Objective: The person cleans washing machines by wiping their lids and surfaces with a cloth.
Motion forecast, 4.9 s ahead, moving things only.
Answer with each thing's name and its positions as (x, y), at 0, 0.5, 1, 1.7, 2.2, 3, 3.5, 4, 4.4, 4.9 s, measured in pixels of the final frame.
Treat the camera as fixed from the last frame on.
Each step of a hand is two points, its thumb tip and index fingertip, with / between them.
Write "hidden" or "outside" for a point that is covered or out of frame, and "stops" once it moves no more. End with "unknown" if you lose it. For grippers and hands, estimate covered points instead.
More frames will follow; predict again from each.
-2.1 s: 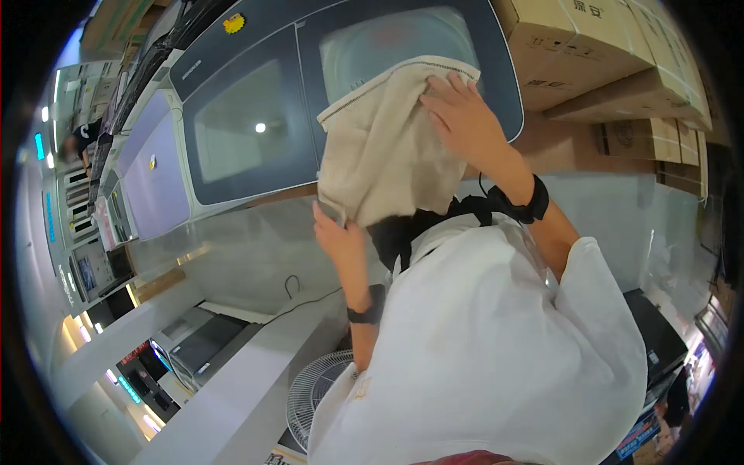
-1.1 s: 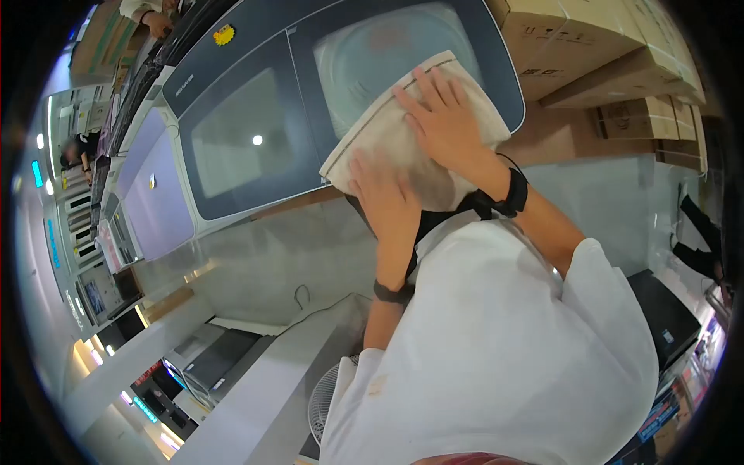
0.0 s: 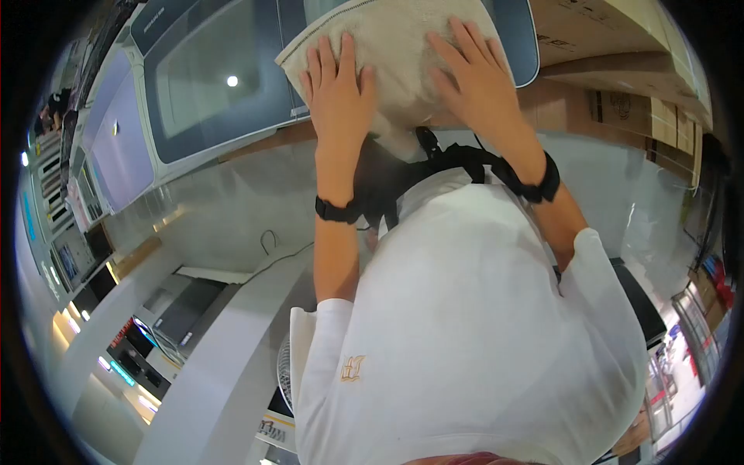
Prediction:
beige cleaning cloth: (399, 64) (382, 56) (385, 45) (315, 68) (258, 105) (171, 151) (134, 207) (132, 231) (114, 216) (99, 198)
left hand: (369, 70)/(347, 37) (355, 45)/(331, 17) (327, 31)/(303, 7) (266, 69)/(240, 57) (217, 134)/(198, 128) (153, 170)/(140, 174) (138, 206)/(147, 196) (130, 217)/(135, 214) (110, 210)/(113, 208) (90, 197)/(91, 195)
right hand: (437, 70)/(431, 34) (400, 56)/(395, 16) (404, 16)/outside (317, 68)/(277, 34) (251, 128)/(207, 105) (166, 167)/(149, 173) (121, 221)/(114, 223) (119, 230)/(120, 227) (112, 209)/(112, 203) (100, 182)/(94, 172)

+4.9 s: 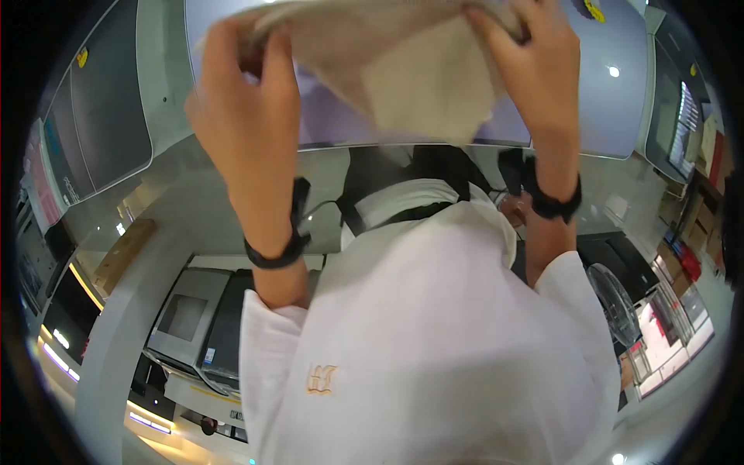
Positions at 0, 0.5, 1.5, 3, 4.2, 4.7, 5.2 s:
beige cleaning cloth: (401, 60) (361, 78) (347, 211) (337, 248) (330, 67) (321, 54) (321, 44)
left hand: (291, 29)/(266, 25) (331, 129)/(327, 98) (251, 204)/(247, 193) (245, 231)/(243, 210) (302, 106)/(287, 55) (290, 46)/(298, 6) (273, 21)/outside
right hand: (483, 21)/outside (413, 129)/(418, 94) (462, 211)/(472, 196) (487, 229)/(481, 206) (370, 152)/(372, 100) (359, 88)/(354, 41) (413, 60)/(408, 21)

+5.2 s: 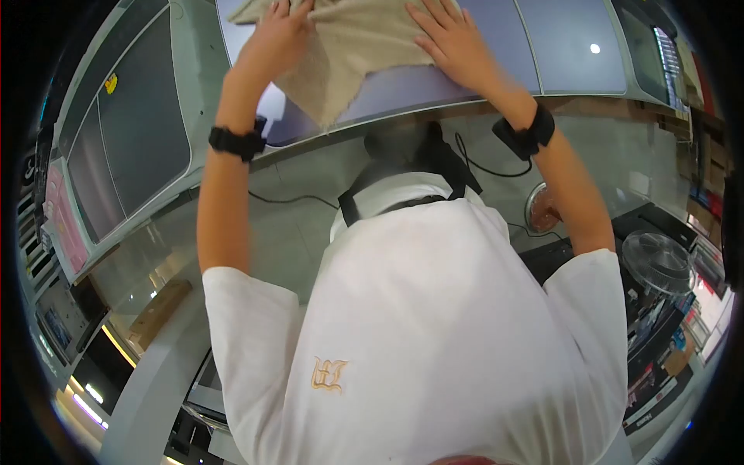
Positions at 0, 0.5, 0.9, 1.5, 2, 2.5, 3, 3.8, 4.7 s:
beige cleaning cloth: (349, 41) (348, 59) (374, 40) (522, 40) (590, 57) (589, 39) (552, 34) (366, 68) (194, 182)
left hand: (302, 30)/(309, 3) (297, 49)/(308, 27) (350, 79)/(339, 48) (517, 58)/(509, 37) (592, 78)/(589, 55) (588, 58)/(581, 33) (544, 59)/(531, 33) (389, 118)/(358, 102) (236, 180)/(224, 190)
right hand: (428, 37)/(415, 6) (431, 41)/(413, 14) (424, 80)/(416, 44) (559, 80)/(547, 55) (612, 82)/(606, 63) (597, 67)/(596, 49) (573, 67)/(567, 51) (410, 101)/(381, 93) (208, 182)/(190, 176)

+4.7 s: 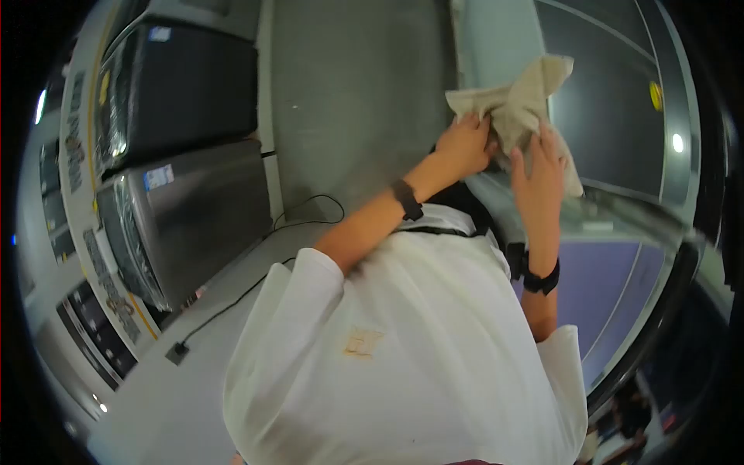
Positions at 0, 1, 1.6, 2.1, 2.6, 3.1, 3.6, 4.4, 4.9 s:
beige cleaning cloth: (520, 113) (136, 167) (129, 228) (115, 241) (117, 260) (125, 266) (139, 286) (139, 274) (123, 224)
left hand: (492, 149)/(485, 118) (151, 171)/(133, 183) (135, 230)/(128, 246) (130, 242)/(127, 253) (126, 260)/(125, 265) (133, 271)/(133, 279) (142, 278)/(147, 288) (143, 266)/(144, 275) (131, 232)/(124, 236)
right hand: (519, 152)/(535, 131) (147, 148)/(131, 144) (133, 199)/(123, 203) (115, 209)/(114, 213) (117, 241)/(118, 247) (115, 235)/(118, 243) (129, 259)/(136, 270) (129, 244)/(134, 253) (120, 202)/(122, 200)

